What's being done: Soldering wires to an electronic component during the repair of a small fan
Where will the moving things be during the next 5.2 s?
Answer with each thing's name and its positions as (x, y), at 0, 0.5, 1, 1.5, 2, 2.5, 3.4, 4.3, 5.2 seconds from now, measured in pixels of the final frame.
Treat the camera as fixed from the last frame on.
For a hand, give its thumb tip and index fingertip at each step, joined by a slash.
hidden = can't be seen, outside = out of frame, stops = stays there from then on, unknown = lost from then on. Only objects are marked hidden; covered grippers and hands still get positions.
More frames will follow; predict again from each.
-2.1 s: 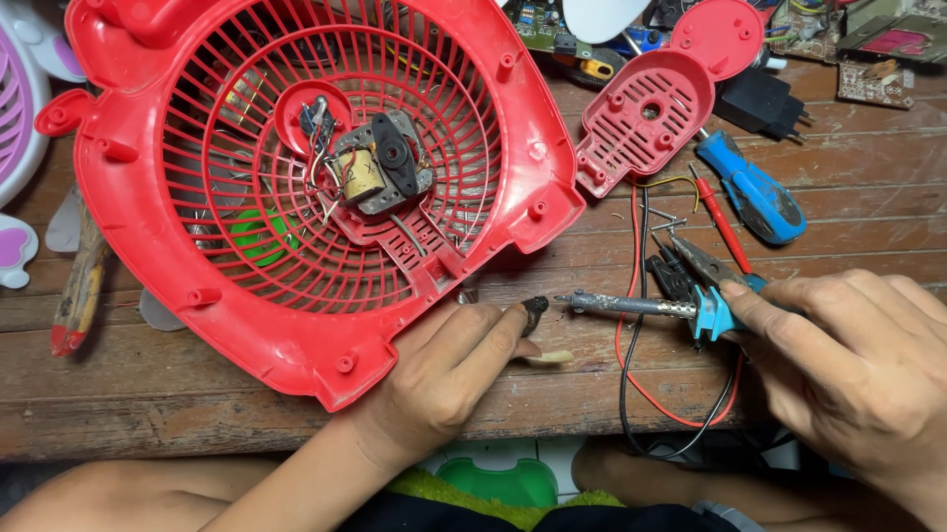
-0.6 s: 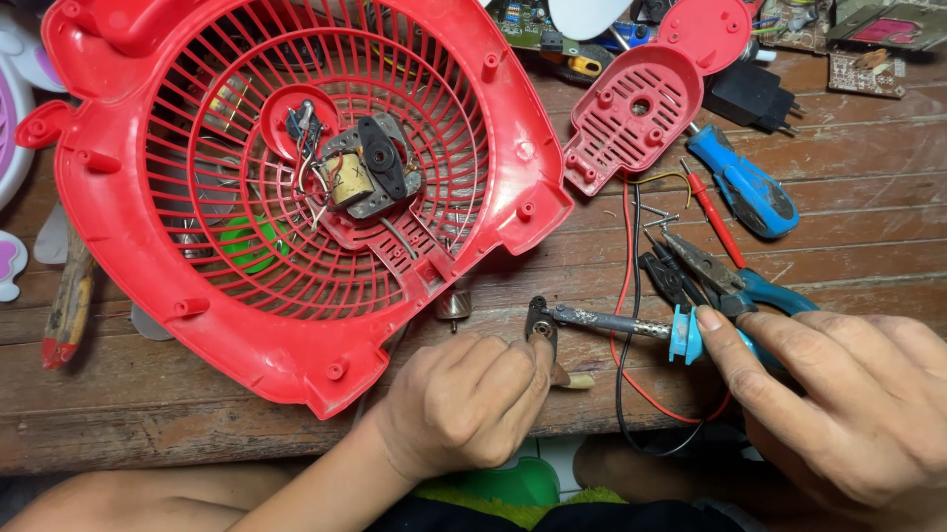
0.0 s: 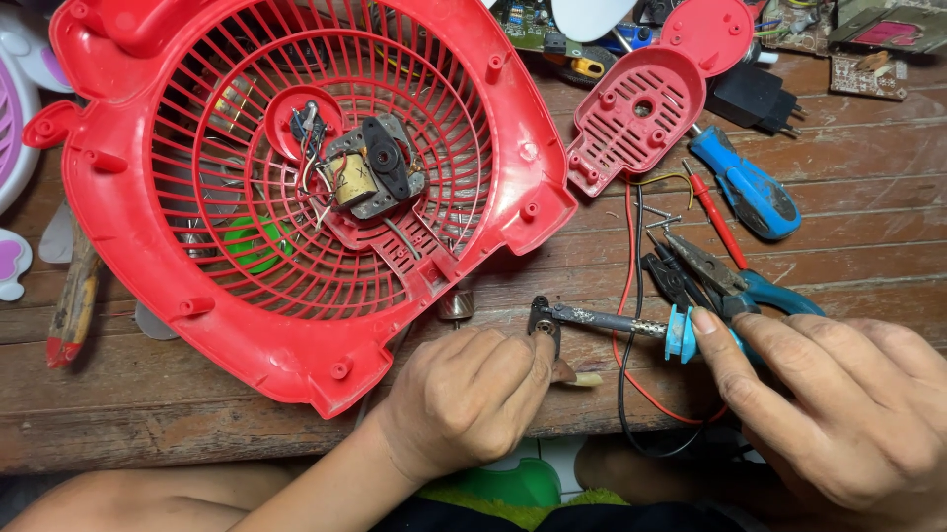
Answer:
blue-handled soldering iron: (679, 334) (682, 330) (684, 327) (692, 318) (699, 322) (712, 319) (702, 272) (668, 261) (678, 260)
black oval bearing bracket: (543, 324) (541, 324) (541, 323) (537, 324) (521, 323) (540, 326) (529, 298) stops
left hand: (557, 345)/(542, 340) (571, 359)/(543, 336) (566, 358)/(541, 335) (566, 353)/(536, 330) (521, 348)/(510, 324) (519, 354)/(530, 327) (466, 321)/(514, 291) (488, 313)/(525, 292) (511, 320)/(530, 303)
right hand: (734, 355)/(701, 321) (732, 345)/(701, 319) (738, 357)/(701, 312) (742, 350)/(713, 302) (755, 356)/(722, 304) (769, 350)/(735, 297) (807, 266)/(709, 240) (749, 238)/(687, 229) (752, 246)/(692, 229)

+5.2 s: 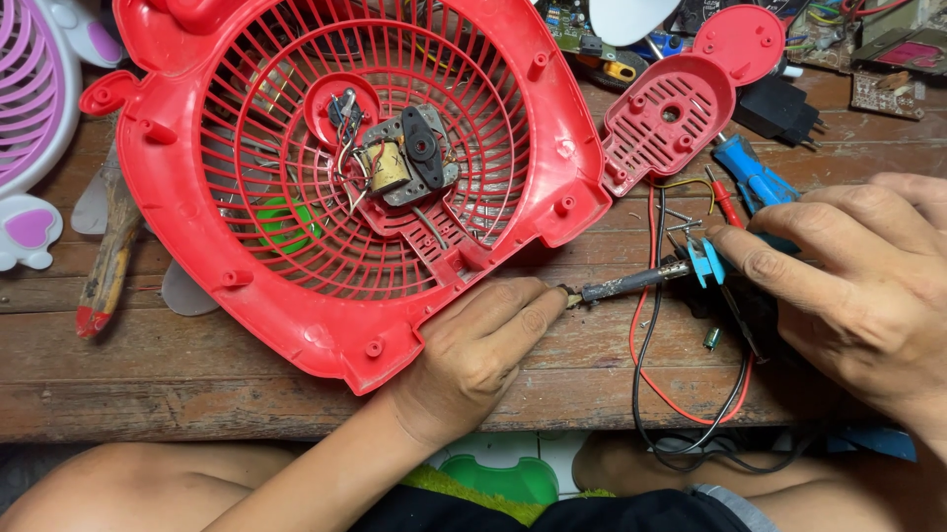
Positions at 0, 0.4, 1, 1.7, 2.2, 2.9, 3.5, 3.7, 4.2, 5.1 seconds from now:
blue-handled soldering iron: (704, 263) (705, 263) (708, 263) (739, 258) (717, 267) (705, 269) (710, 270) (713, 270) (712, 271) (744, 270)
black oval bearing bracket: (567, 296) (568, 295) (566, 295) (559, 298) (561, 294) (562, 294) (556, 300) (555, 300) (548, 306) (533, 297)
left hand: (546, 312)/(563, 296) (540, 316)/(565, 298) (538, 319)/(562, 301) (530, 326)/(550, 303) (522, 327)/(547, 299) (534, 330)/(554, 304) (525, 344)/(548, 316) (521, 349)/(544, 317) (517, 347)/(532, 325) (512, 339)/(532, 314)
right hand: (779, 253)/(721, 234) (764, 255)/(723, 235) (765, 257)/(725, 236) (803, 252)/(750, 224) (791, 261)/(731, 235) (780, 263)/(723, 240) (773, 269)/(724, 244) (786, 272)/(728, 238) (778, 269)/(727, 242) (767, 273)/(757, 245)

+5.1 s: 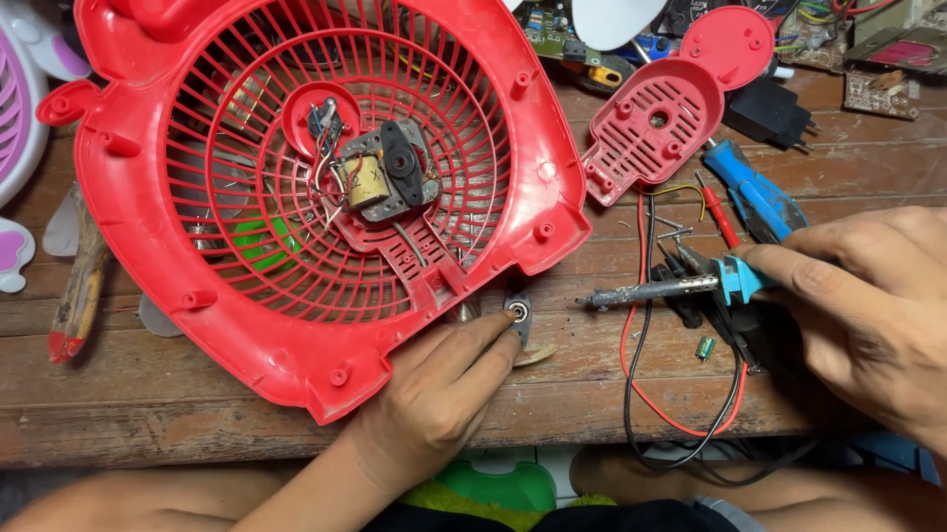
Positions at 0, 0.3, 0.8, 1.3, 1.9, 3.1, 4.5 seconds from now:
blue-handled soldering iron: (735, 279) (746, 277) (752, 279) (763, 289) (736, 258) (727, 284) (714, 275)
black oval bearing bracket: (518, 313) (521, 314) (524, 306) (540, 310) (562, 296) stops
left hand: (496, 358)/(517, 330) (536, 351)/(530, 323) (523, 346)/(533, 328) (524, 331)/(539, 322) (489, 318)/(543, 282) (509, 328)/(550, 296) (506, 329)/(550, 298)
right hand: (758, 282)/(748, 253) (766, 290)/(755, 250) (769, 290)/(758, 252) (783, 296)/(780, 267) (795, 250)/(749, 232) (796, 273)/(744, 260) (788, 266)/(727, 252)

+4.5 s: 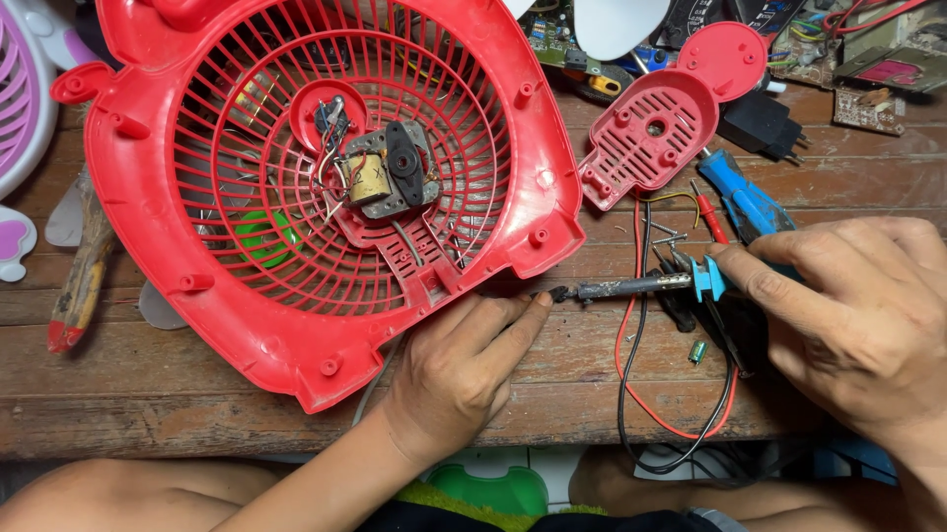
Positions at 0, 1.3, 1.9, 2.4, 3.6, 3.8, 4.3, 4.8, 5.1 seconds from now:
blue-handled soldering iron: (706, 279) (715, 275) (717, 272) (706, 278) (738, 269) (771, 268) (931, 281) (874, 289) (878, 296)
black oval bearing bracket: (556, 294) (554, 295) (556, 291) (556, 295) (559, 295) (566, 305) (562, 329) (581, 354) (572, 347)
needle-nose pliers with teal and black handles: (719, 313) (719, 313) (719, 313) (719, 313) (719, 313) (719, 313) (719, 313) (719, 313) (740, 312)
left hand: (502, 327)/(546, 297) (493, 328)/(545, 297) (490, 325)/(542, 289) (498, 327)/(542, 298) (491, 324)/(537, 295) (520, 331)/(542, 305) (560, 352)/(550, 323) (553, 355)/(542, 349) (543, 337)/(536, 340)
right hand: (777, 271)/(719, 257) (773, 269)/(732, 247) (763, 269)/(725, 255) (766, 279)/(716, 263) (762, 270)/(748, 251) (785, 276)/(788, 257) (911, 295)/outside (856, 296)/(930, 260) (717, 362)/(752, 276)

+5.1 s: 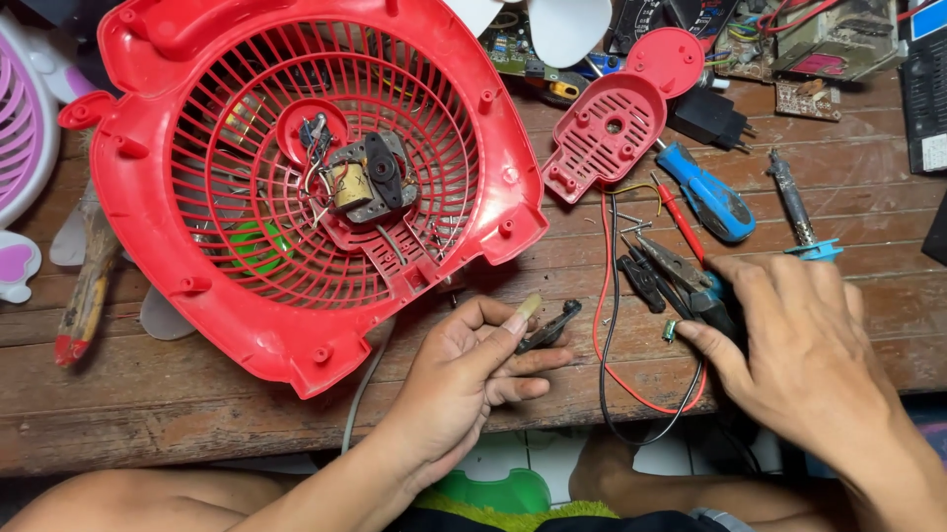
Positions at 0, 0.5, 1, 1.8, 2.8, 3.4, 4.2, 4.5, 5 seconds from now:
black oval bearing bracket: (549, 330) (551, 330) (588, 347) (568, 359) (538, 330) (542, 330) (555, 360) (546, 363) (549, 370)
needle-nose pliers with teal and black handles: (701, 287) (724, 291) (669, 342) (617, 345) (617, 353) (613, 353) (621, 340) (611, 351) (605, 366)
left hand: (521, 322)/(515, 326) (528, 326)/(527, 319) (564, 375)/(553, 338) (580, 396)/(558, 363) (551, 358)/(534, 322) (553, 360)/(532, 328) (561, 394)/(536, 352) (565, 392)/(521, 362) (567, 391)/(525, 367)
right hand: (687, 337)/(713, 254) (721, 318)/(717, 259) (632, 373)/(642, 327) (586, 365)/(586, 323) (609, 377)/(600, 326) (607, 376)/(605, 313) (612, 363)/(615, 305) (629, 357)/(611, 317) (613, 385)/(600, 332)

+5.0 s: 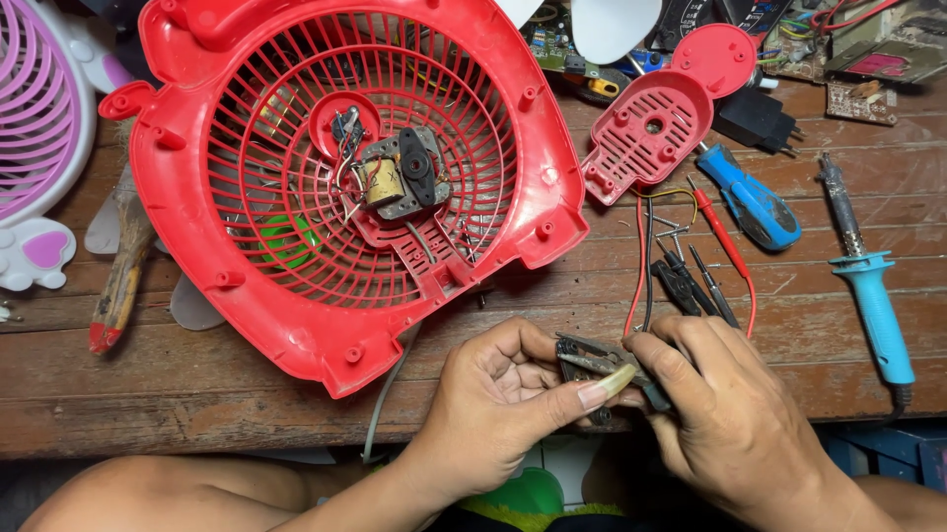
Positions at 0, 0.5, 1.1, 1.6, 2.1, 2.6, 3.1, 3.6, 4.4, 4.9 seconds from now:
black oval bearing bracket: (580, 375) (579, 375) (569, 362) (546, 339) (547, 325) (561, 317) (547, 323) (557, 344) (538, 334) (549, 338)
needle-nose pliers with teal and black handles: (636, 372) (643, 378) (712, 313) (697, 249) (704, 287) (704, 321) (663, 327) (678, 312) (758, 279) (746, 286)
small black plastic ring: hidden hidden hidden (618, 229) (598, 218) stops
left hand: (599, 398)/(555, 371) (595, 392)/(563, 371) (587, 367)/(570, 354) (569, 354)/(558, 313) (571, 371)/(557, 307) (556, 340)/(553, 307) (527, 307)/(538, 303) (572, 353)/(572, 326) (561, 345)/(547, 323) (555, 334)/(543, 306)
right hand: (643, 392)/(633, 337) (624, 403)/(611, 346) (704, 326)/(706, 275) (736, 290)/(695, 214) (695, 301)/(698, 243) (690, 343)/(701, 307) (672, 360)/(672, 306) (666, 345)/(671, 295) (752, 321)/(784, 259) (741, 307)/(786, 255)

